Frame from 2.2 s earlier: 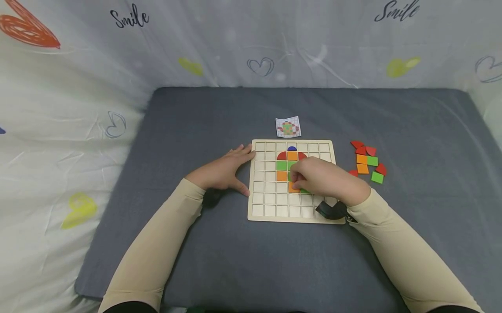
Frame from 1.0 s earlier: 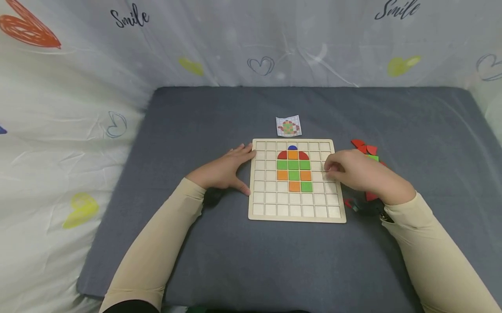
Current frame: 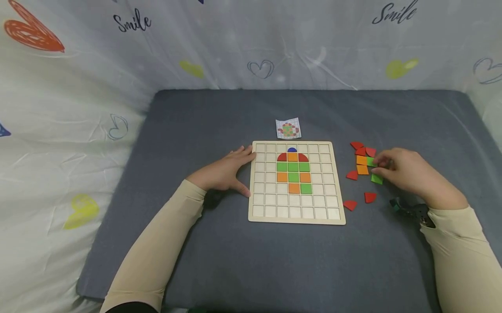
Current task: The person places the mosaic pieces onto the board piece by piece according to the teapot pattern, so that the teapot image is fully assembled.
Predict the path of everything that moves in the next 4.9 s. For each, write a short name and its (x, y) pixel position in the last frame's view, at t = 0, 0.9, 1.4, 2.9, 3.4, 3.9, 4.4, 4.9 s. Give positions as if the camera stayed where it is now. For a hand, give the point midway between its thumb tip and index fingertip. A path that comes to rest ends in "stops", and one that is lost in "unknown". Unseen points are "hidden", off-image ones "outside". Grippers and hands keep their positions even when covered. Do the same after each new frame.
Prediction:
green square tile: (370, 162) (371, 162) (371, 164) (300, 172) (283, 183) (282, 187) stops
right hand: (371, 170) (370, 165) (370, 166) (303, 172) (282, 184) (280, 188) (280, 189) (286, 188)

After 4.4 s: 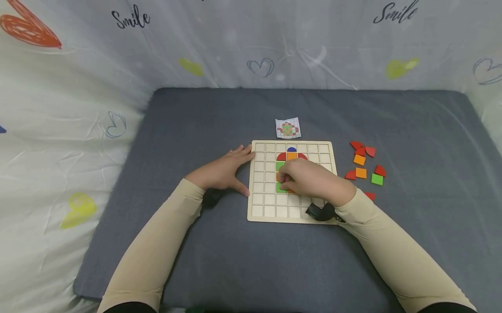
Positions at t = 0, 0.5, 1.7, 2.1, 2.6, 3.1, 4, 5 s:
orange square tile: (361, 173) (361, 173) (361, 173) (361, 173) (363, 176) (359, 181) (318, 186) (306, 199)
right hand: (280, 188) (285, 188) (341, 170) (353, 172) (357, 176) (357, 183) (319, 189) (306, 200)

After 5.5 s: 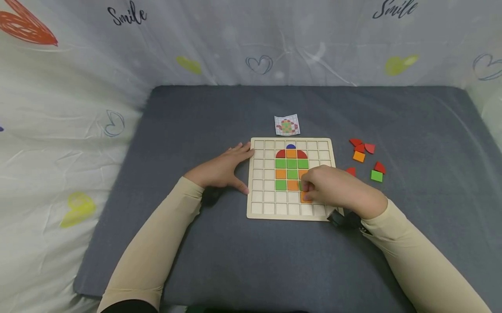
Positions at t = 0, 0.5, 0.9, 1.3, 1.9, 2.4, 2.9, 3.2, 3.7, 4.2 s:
green square tile: (376, 176) (376, 176) (376, 175) (376, 175) (375, 175) (372, 176) (363, 175) (351, 173) (325, 176) (303, 183)
right hand: (305, 198) (310, 192) (329, 178) (351, 177) (372, 174) (369, 177) (362, 176) (350, 177) (325, 179) (304, 186)

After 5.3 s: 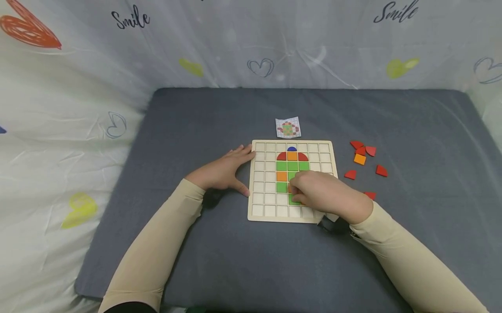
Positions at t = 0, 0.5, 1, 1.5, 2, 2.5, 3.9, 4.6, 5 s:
orange square tile: (360, 159) (360, 159) (359, 159) (359, 158) (355, 160) (345, 164) (287, 192) (282, 199) (282, 199)
right hand: (295, 199) (307, 188) (335, 164) (356, 159) (355, 162) (344, 164) (289, 190) (282, 198) (282, 199)

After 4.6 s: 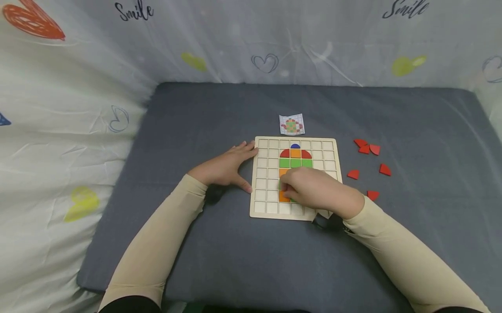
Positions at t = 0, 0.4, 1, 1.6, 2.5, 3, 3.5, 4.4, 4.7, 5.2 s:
red quarter-circle tile: (354, 175) (354, 175) (354, 175) (353, 174) (352, 174) (353, 172) (334, 161) (318, 162) stops
right hand: (284, 195) (285, 196) (293, 193) (328, 182) (347, 178) (350, 178) (331, 166) (316, 164) stops

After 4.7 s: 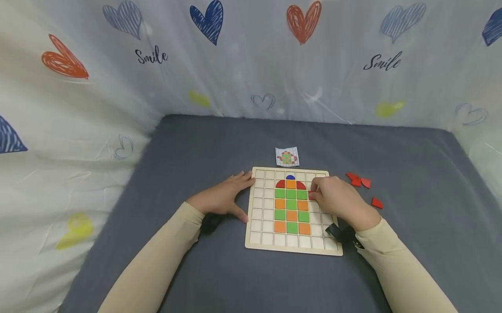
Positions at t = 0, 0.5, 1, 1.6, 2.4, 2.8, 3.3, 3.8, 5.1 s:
red quarter-circle tile: (356, 183) (356, 183) (356, 183) (355, 182) (354, 181) (346, 188) (342, 191) (336, 194) (324, 206)
right hand: (309, 197) (309, 197) (314, 194) (343, 182) (353, 185) (345, 190) (340, 194) (334, 198) (321, 207)

